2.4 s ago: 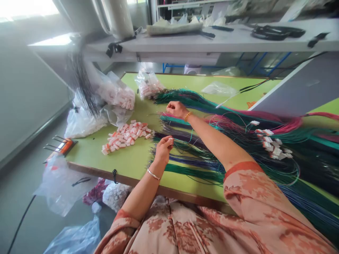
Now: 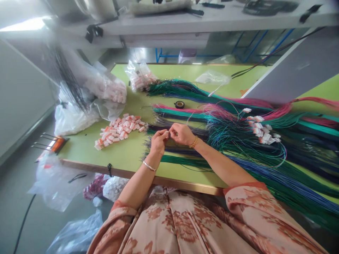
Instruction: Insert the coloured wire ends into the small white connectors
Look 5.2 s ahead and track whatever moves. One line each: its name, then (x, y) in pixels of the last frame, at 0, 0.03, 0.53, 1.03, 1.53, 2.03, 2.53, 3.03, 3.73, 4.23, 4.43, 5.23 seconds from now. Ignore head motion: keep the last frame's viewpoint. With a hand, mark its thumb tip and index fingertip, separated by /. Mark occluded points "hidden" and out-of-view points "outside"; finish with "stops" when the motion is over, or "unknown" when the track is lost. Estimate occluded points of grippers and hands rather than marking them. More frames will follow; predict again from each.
small white connector: (168, 133) (169, 133) (179, 122) (254, 108) hidden hidden hidden hidden hidden hidden hidden hidden
small white connector: hidden hidden hidden hidden hidden hidden hidden hidden (138, 148) (145, 151) stops
bundle of dark green wires: (193, 163) (193, 163) (193, 163) (193, 163) (193, 163) (195, 164) (193, 168) (190, 167) (186, 168) stops
thin pink wire: (171, 133) (170, 133) (184, 127) (246, 112) hidden hidden hidden hidden hidden hidden hidden hidden
left hand: (169, 132)/(166, 131) (169, 132)/(166, 131) (174, 132)/(174, 126) (182, 143)/(177, 131) (178, 138)/(177, 127) (159, 154)/(162, 151) (155, 166)/(154, 160) (124, 137)/(125, 135) (141, 151)/(140, 145) (146, 155)/(146, 147) (146, 154)/(145, 147) (148, 155)/(146, 151)
right hand: (172, 133)/(171, 134) (172, 133)/(172, 134) (183, 130)/(182, 128) (250, 112)/(250, 109) (233, 124)/(235, 112) (194, 146)/(190, 147) (159, 160)/(160, 160) (159, 158)/(159, 158) (147, 157)/(149, 158) (152, 154)/(154, 157) (152, 155)/(155, 158) (151, 157)/(154, 160)

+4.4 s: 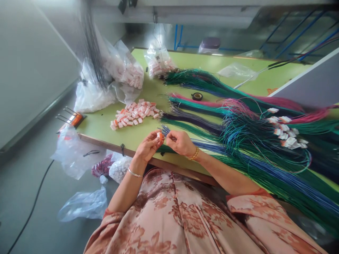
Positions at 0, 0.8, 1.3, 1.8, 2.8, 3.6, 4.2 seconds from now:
thin blue wire: hidden hidden hidden (172, 130) (174, 127) (167, 138) (169, 138)
right hand: (166, 140)/(168, 143) (165, 142)/(167, 146) (173, 130)/(173, 132) (174, 131)/(173, 131) (176, 130)/(175, 129) (169, 138)/(170, 139) (169, 140)/(172, 143)

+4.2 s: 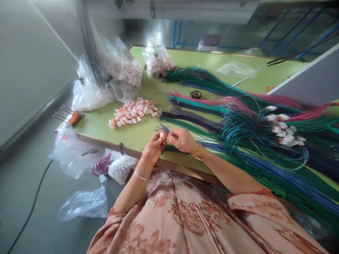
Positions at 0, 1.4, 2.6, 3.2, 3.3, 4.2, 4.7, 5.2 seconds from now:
thin dark wire: hidden hidden hidden (173, 112) (166, 113) (170, 135) stops
right hand: (168, 138)/(170, 141) (166, 140)/(167, 144) (177, 125)/(176, 123) (174, 114)/(175, 115) (167, 115)/(168, 116) (172, 138)/(172, 139) stops

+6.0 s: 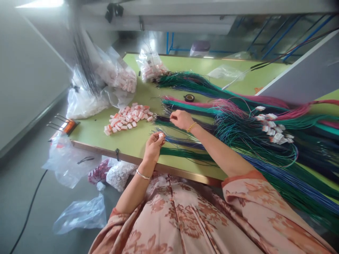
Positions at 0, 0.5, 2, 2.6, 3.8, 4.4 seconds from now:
thin dark wire: hidden (173, 113) (169, 135) (168, 136) (171, 136) hidden
right hand: (172, 120)/(172, 120) (174, 117)/(173, 116) (170, 138)/(171, 138) (170, 138)/(171, 139) (176, 122)/(175, 124) (181, 112)/(179, 113)

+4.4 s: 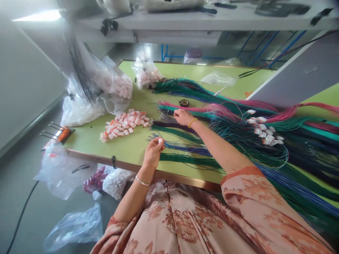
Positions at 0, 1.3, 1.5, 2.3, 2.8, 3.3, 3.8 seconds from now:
small white connector: (160, 140) (164, 136) stops
thin grey wire: (174, 116) (169, 137) (169, 137) (169, 138) (170, 137) hidden hidden
left hand: (163, 141)/(161, 138) (166, 138)/(164, 135) stops
right hand: (176, 117)/(175, 118) (170, 141)/(172, 140) (171, 141)/(172, 141) (170, 139)/(170, 142) (175, 126)/(173, 127) (176, 113)/(176, 114) (178, 113)/(177, 112)

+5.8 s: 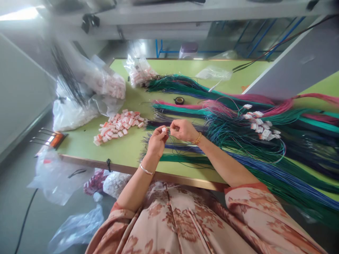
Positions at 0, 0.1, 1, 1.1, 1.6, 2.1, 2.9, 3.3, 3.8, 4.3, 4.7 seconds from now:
thin pink wire: hidden hidden hidden hidden hidden hidden hidden (170, 98) (155, 102) (170, 123) (171, 124)
right hand: (171, 131)/(172, 132) (171, 131)/(172, 132) (173, 130)/(173, 132) (173, 129)/(173, 131) (176, 109)/(175, 111) (175, 109)/(174, 109) unknown

